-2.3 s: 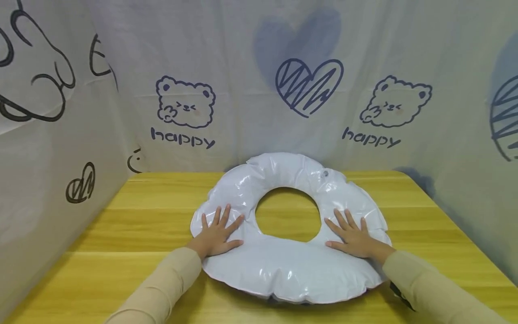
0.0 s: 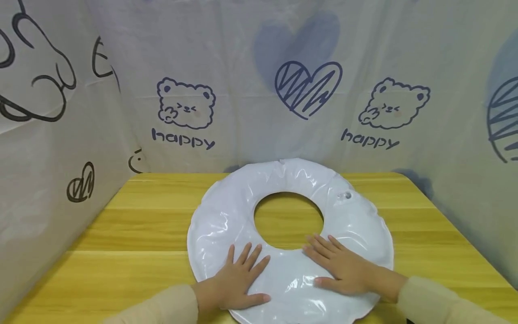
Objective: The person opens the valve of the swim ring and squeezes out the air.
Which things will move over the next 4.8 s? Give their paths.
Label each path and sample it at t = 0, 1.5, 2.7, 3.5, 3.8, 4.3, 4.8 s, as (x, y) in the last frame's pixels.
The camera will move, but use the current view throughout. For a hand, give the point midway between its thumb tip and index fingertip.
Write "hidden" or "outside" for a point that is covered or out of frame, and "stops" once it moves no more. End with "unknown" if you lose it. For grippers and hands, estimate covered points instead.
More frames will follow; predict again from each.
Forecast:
white inflatable swim ring: (290, 235) (269, 234) (271, 234) (283, 236) stops
left hand: (268, 269) (264, 276) (261, 279) (237, 262) (226, 249) (211, 240) (220, 239)
right hand: (304, 258) (274, 274) (305, 257) (305, 281) (296, 281) (289, 281) (285, 279)

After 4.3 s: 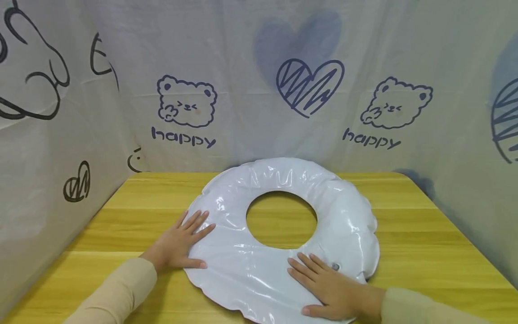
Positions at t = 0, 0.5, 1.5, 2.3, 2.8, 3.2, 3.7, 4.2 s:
white inflatable swim ring: (282, 235) (281, 234) (277, 237) (271, 236) (282, 237) (294, 237) stops
left hand: (212, 240) (222, 239) (250, 278) (223, 264) (215, 244) (225, 239) (255, 263) (257, 267)
right hand: (292, 281) (288, 280) (268, 256) (316, 228) (322, 242) (331, 246) (333, 247) (327, 256)

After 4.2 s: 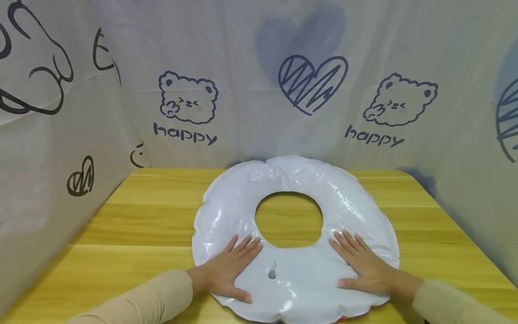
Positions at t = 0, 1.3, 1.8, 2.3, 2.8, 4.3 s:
left hand: (256, 263) (259, 269) (270, 268) (265, 269) (250, 262) (249, 259)
right hand: (327, 254) (308, 272) (289, 272) (286, 268) (329, 195) (324, 258)

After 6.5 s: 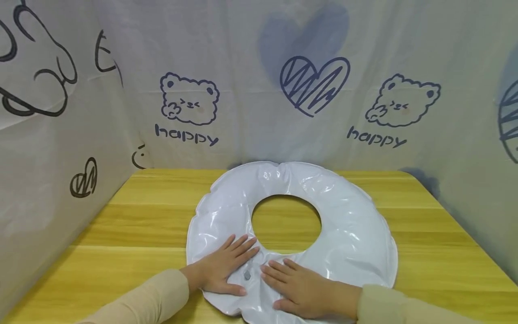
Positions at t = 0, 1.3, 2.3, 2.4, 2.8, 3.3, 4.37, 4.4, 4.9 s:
right hand: (266, 281) (324, 199) (320, 208) (323, 210) (333, 230) (331, 244) (323, 252) (323, 252) (314, 263)

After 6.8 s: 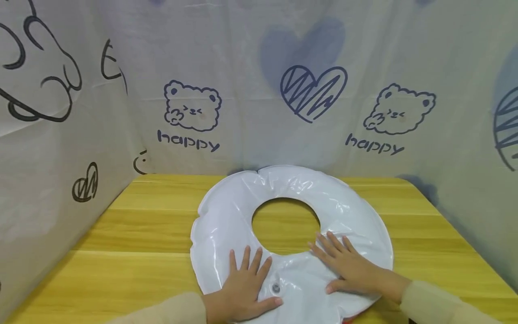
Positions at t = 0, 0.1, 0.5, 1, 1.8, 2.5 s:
left hand: (274, 271) (278, 273) (273, 259) (244, 238) (236, 235) (258, 254)
right hand: (311, 259) (320, 254) (327, 243) (310, 245) (300, 242) (289, 251)

